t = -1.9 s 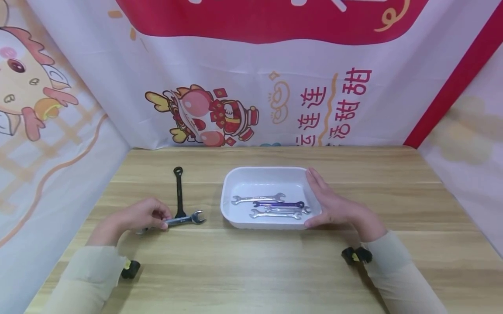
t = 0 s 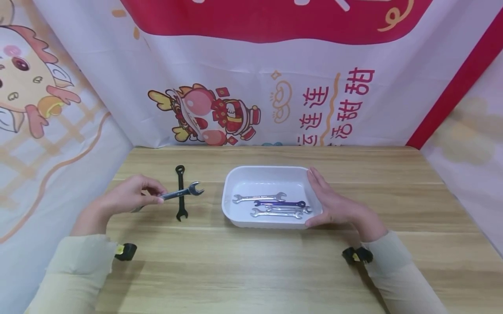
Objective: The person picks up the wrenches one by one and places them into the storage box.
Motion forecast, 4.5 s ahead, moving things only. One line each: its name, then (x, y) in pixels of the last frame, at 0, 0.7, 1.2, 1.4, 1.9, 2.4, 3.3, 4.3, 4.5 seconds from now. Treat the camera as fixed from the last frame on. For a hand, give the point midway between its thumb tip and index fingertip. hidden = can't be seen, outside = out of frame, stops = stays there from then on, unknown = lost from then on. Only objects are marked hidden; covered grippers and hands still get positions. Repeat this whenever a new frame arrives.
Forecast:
large silver wrench: (169, 196) (189, 193) (201, 189) (207, 187) (224, 186) (238, 186) (262, 184) (271, 189) (271, 189)
left hand: (163, 200) (182, 196) (194, 193) (201, 191) (217, 189) (230, 189) (254, 187) (266, 190) (265, 191)

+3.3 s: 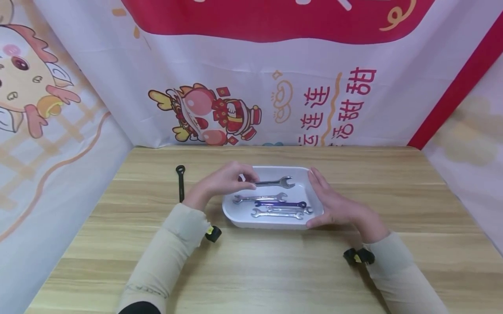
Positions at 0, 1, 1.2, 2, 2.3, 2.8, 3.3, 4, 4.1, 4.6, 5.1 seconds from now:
large silver wrench: (263, 184) (272, 189) (272, 190) stops
left hand: (255, 187) (266, 190) (266, 191) (266, 193) (266, 193) (266, 194) (266, 190) (226, 176) (218, 175) (190, 183) (179, 189)

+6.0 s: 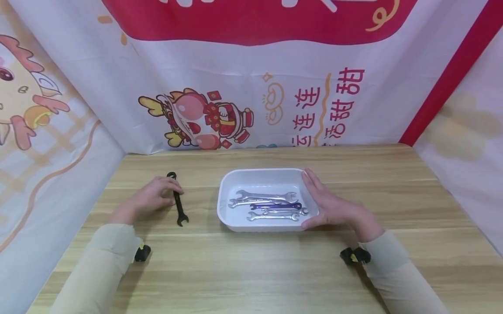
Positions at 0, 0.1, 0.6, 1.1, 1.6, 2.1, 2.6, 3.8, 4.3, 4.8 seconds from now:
black wrench: (177, 198) (178, 198) (178, 198) (180, 202) (179, 205) (179, 207) (176, 207) (162, 195) (171, 194) (184, 190)
left hand: (176, 197) (176, 197) (179, 199) (178, 202) (177, 206) (176, 209) (173, 211) (158, 198) (167, 196) (180, 194)

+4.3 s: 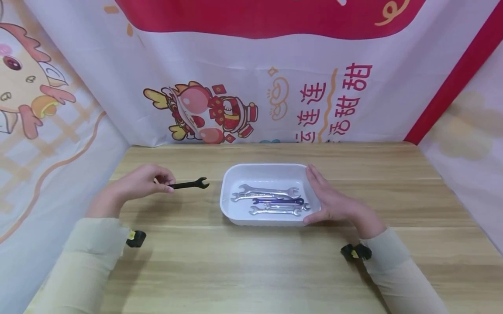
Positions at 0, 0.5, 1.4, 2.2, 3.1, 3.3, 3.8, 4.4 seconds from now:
black wrench: (175, 187) (188, 184) (214, 175) (242, 168) (270, 188) (270, 192) (270, 197) (268, 201)
left hand: (170, 189) (184, 188) (210, 178) (238, 171) (264, 190) (264, 194) (264, 199) (263, 203)

